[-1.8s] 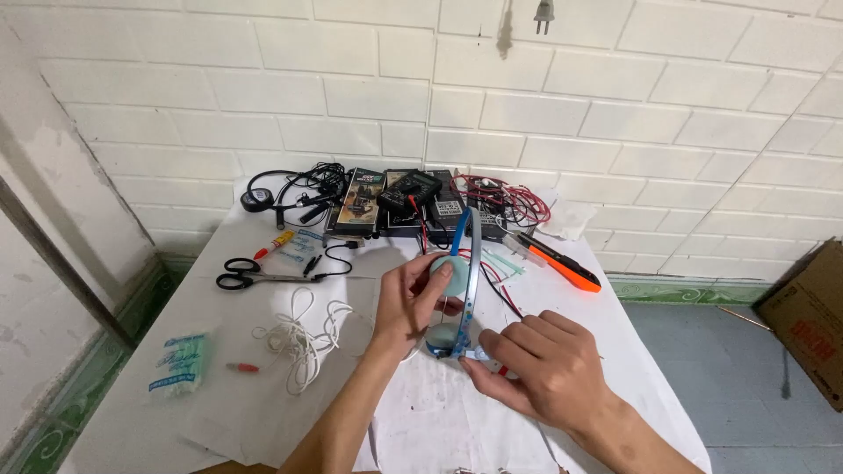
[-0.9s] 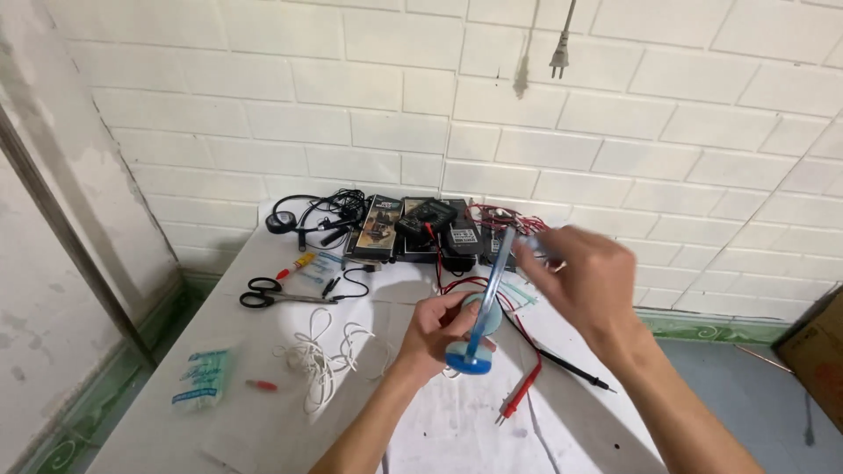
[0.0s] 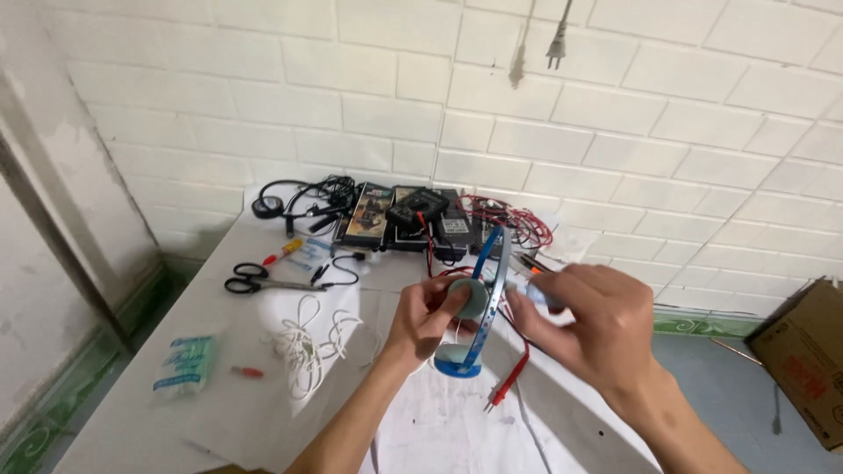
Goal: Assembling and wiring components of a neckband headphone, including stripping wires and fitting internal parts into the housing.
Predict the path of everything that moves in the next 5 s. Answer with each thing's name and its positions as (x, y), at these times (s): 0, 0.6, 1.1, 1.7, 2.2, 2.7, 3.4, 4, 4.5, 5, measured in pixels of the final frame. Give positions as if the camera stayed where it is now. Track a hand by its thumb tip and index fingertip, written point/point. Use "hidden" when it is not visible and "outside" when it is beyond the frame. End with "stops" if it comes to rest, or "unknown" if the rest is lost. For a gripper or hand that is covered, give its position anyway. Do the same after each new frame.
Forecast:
blue headphones: (477, 305) (460, 294) (471, 307) (482, 314) (487, 316) (488, 311) (476, 307) (473, 308) (476, 306) (485, 310)
small brush with pale blue handle: (529, 290) (483, 361) (509, 273) (521, 274) hidden hidden (545, 258) (500, 331) (514, 304) (526, 282)
right hand: (511, 291)/(533, 297) (465, 375)/(487, 367) (508, 281)/(509, 272) (508, 274)/(505, 266) (505, 285)/(510, 294) (506, 286)/(503, 286) (519, 248)/(512, 238) (503, 345)/(494, 335) (478, 388)/(478, 383) (514, 265)/(511, 252)

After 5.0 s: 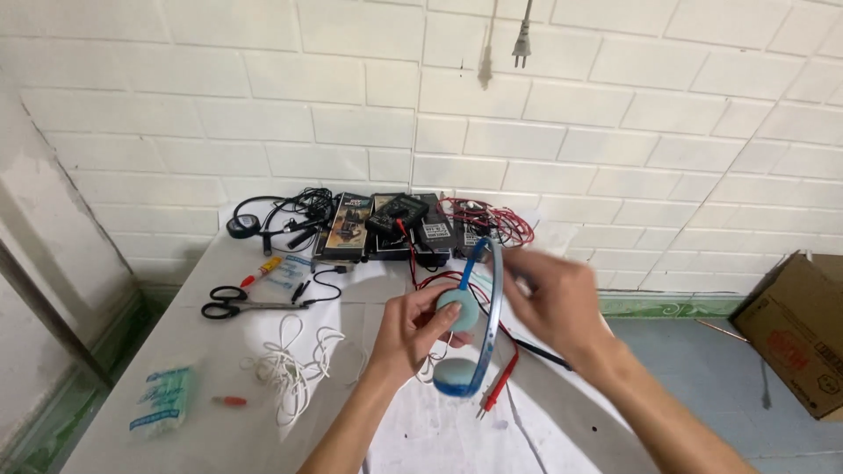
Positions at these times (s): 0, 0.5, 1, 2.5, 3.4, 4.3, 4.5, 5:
blue headphones: (469, 319) (463, 323) (464, 329) (477, 328) (487, 342) (475, 356) (481, 357) (473, 327)
small brush with pale blue handle: (506, 289) (515, 268) (520, 378) (464, 382) hidden (529, 280) (524, 296) (526, 267)
left hand: (461, 307)/(468, 294) (461, 307)/(468, 293) (456, 302)/(462, 288) (466, 314)/(465, 299) (472, 319)/(475, 298) (457, 313)/(460, 290) (464, 326)/(459, 300) (450, 317)/(446, 284)
right hand: (494, 272)/(491, 259) (497, 264)/(489, 253) (497, 377)/(490, 363) (476, 400)/(467, 375) (500, 289)/(499, 290) (524, 284)/(524, 285) (527, 280)/(522, 299) (519, 267)/(518, 264)

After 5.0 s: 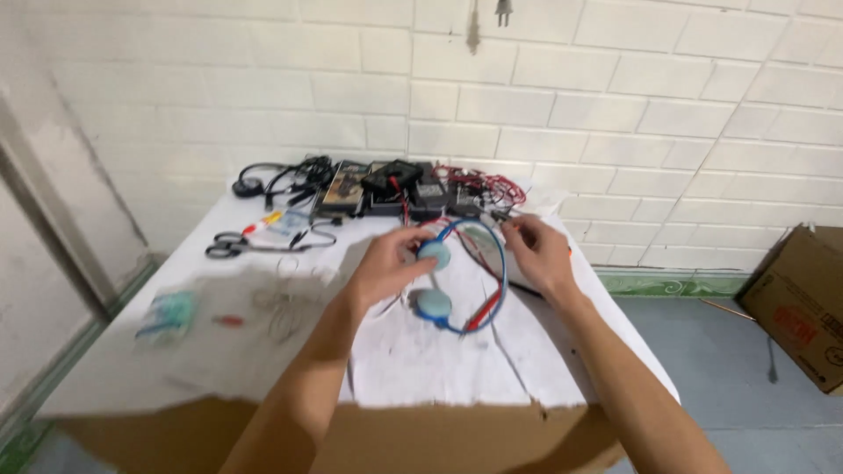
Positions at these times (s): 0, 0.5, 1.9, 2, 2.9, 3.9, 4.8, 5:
blue headphones: (458, 276) (448, 297) (436, 286) (440, 289) (452, 294) (441, 281) (448, 290) (447, 287)
small brush with pale blue handle: (511, 226) (497, 275) (472, 253) (478, 254) (486, 263) (468, 250) (483, 251) (481, 253)
left hand: (436, 265)/(434, 237) (430, 286)/(428, 255) (439, 266)/(440, 250) (444, 269)/(441, 259) (450, 279)/(449, 269) (448, 266)/(444, 260) (447, 282)/(446, 269) (452, 278)/(449, 266)
right hand: (504, 226)/(504, 226) (494, 281)/(500, 275) (472, 258)/(460, 251) (469, 260)/(459, 251) (470, 264)/(466, 254) (483, 250)/(463, 245) (471, 253)/(463, 241) (470, 256)/(465, 243)

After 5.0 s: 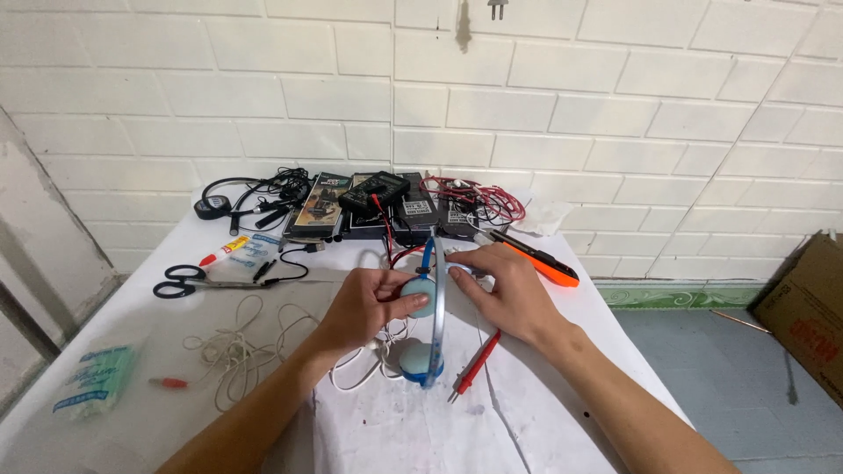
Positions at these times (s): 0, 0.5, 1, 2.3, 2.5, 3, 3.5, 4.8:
blue headphones: (425, 311) (436, 321) (440, 323) (421, 283) (402, 269) (429, 255) (444, 240) (442, 225)
small brush with pale blue handle: (466, 269) (472, 283) (460, 284) (453, 317) (470, 285) (462, 287) (475, 280) (504, 246)
left hand: (430, 302)/(428, 282) (428, 310)/(427, 294) (434, 311)/(431, 294) (411, 278)/(411, 284) (407, 264)/(410, 274) (419, 271)/(409, 254) (425, 259)/(442, 280) (416, 264)/(433, 264)
right hand: (452, 274)/(446, 257) (440, 281)/(457, 290) (439, 280)/(457, 294) (433, 328)/(446, 316) (451, 290)/(463, 284) (439, 288)/(446, 284) (450, 271)/(450, 280) (485, 239)/(487, 247)

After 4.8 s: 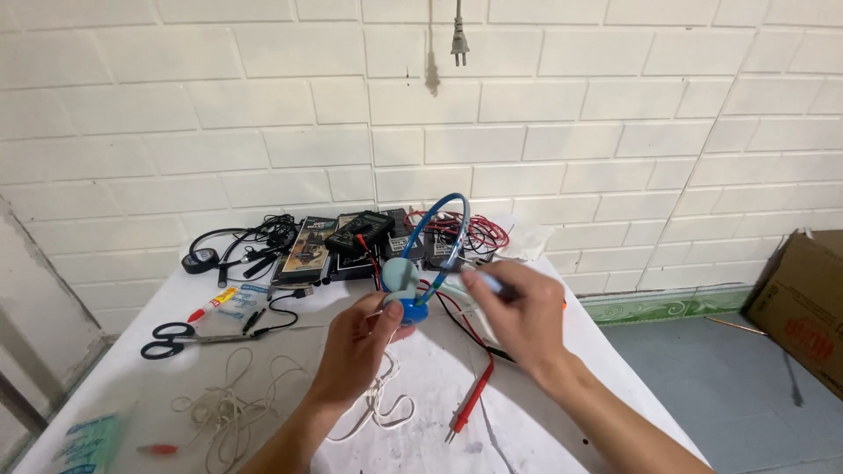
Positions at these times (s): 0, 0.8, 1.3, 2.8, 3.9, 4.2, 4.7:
blue headphones: (424, 263) (429, 283) (440, 290) (621, 412) (576, 405) stops
small brush with pale blue handle: (485, 279) (510, 252) (489, 272) (703, 359) outside (497, 466) outside
red multimeter probe: (470, 400) (470, 400) (470, 400) (484, 382) (423, 346) stops
white cable with inline control: (237, 409) (237, 409) (237, 409) (237, 409) (298, 431) (297, 427) (302, 435)
left hand: (400, 306)/(418, 303) (389, 328)/(407, 316) (383, 320)/(414, 324) (481, 409)/(465, 384) outside outside/(445, 473) (475, 473)/(468, 457)
right hand: (466, 275)/(469, 281) (509, 223)/(505, 273) (486, 250)/(501, 291) (684, 383)/(694, 396) outside/(486, 466) outside/(499, 460) outside/(530, 466)

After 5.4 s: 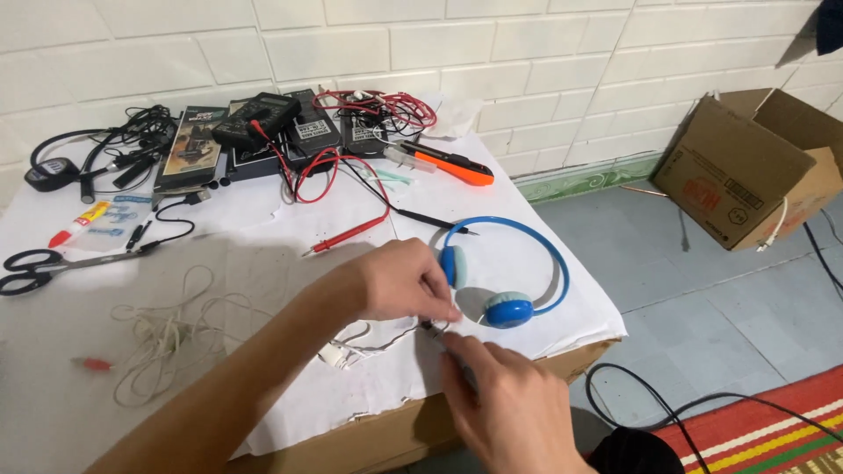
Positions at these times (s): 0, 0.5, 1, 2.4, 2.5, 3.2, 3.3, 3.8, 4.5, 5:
blue headphones: (506, 271) (529, 284) (523, 278) (502, 278) stops
small brush with pale blue handle: (445, 342) (418, 345) (412, 336) (410, 315) (387, 313) (428, 307) (431, 305) (445, 336) (392, 254) (370, 278)
white cable with inline control: (310, 345) (307, 351) (332, 337) (328, 324) (331, 320) (274, 294) (273, 296) (333, 358) (289, 319) (294, 320)
left hand: (457, 320)/(447, 320) (462, 331)/(456, 307) (456, 258)/(459, 226) (345, 341)/(341, 319) (340, 341)/(339, 321) (251, 272)/(250, 270) (256, 284)/(249, 294) (349, 325)/(374, 323) (257, 276)/(270, 262) (254, 287)/(298, 275)
right hand: (449, 367)/(448, 341) (426, 378)/(428, 352) (424, 369)/(426, 347) (408, 329)/(404, 308) (398, 326)/(395, 301) (429, 310)/(432, 312) (446, 304)/(442, 301) (412, 377)/(428, 369) (387, 287)/(411, 264) (394, 309)/(375, 271)

